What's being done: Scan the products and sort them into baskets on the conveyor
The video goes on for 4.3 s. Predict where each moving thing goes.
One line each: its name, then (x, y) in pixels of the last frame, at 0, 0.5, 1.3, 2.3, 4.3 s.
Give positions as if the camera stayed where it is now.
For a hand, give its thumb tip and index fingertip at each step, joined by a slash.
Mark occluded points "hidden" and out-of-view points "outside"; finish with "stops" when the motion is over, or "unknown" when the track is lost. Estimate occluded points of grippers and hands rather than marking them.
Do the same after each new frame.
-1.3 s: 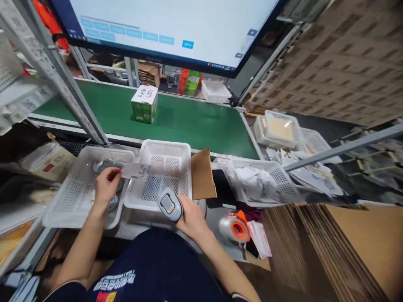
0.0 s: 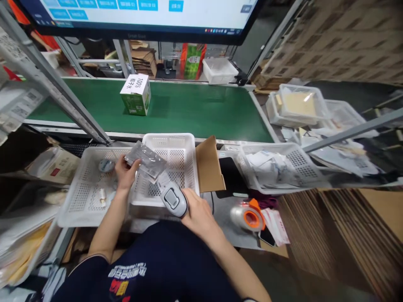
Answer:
gray handheld barcode scanner: (174, 200) (177, 206) (183, 188) (172, 190) (181, 199)
clear bag with gray sachet: (147, 160) (156, 174) (142, 177) (165, 175) (165, 175)
round blue-lidded container: (106, 165) (106, 165) (106, 165) (137, 160) (157, 177)
left hand: (140, 159)/(131, 159) (147, 155)/(143, 159) (162, 161)/(174, 165) (126, 156)/(139, 155) (124, 191)/(116, 185)
right hand: (181, 209)/(178, 197) (187, 216)/(182, 206) (179, 197)/(183, 190) (175, 199)/(174, 189) (183, 208)/(180, 195)

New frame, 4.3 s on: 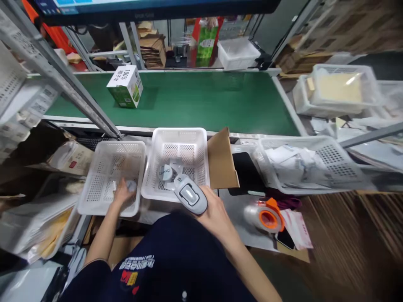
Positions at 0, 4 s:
left hand: (134, 185)/(127, 179) outside
right hand: (193, 205)/(190, 192) outside

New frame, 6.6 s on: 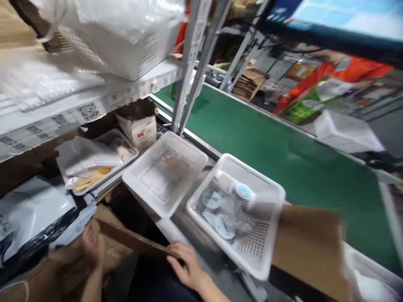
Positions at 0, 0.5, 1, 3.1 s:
flat brown cardboard box: (135, 241) (260, 215) hidden hidden
white perforated plastic basket: (166, 173) (193, 194) (314, 254) (235, 203)

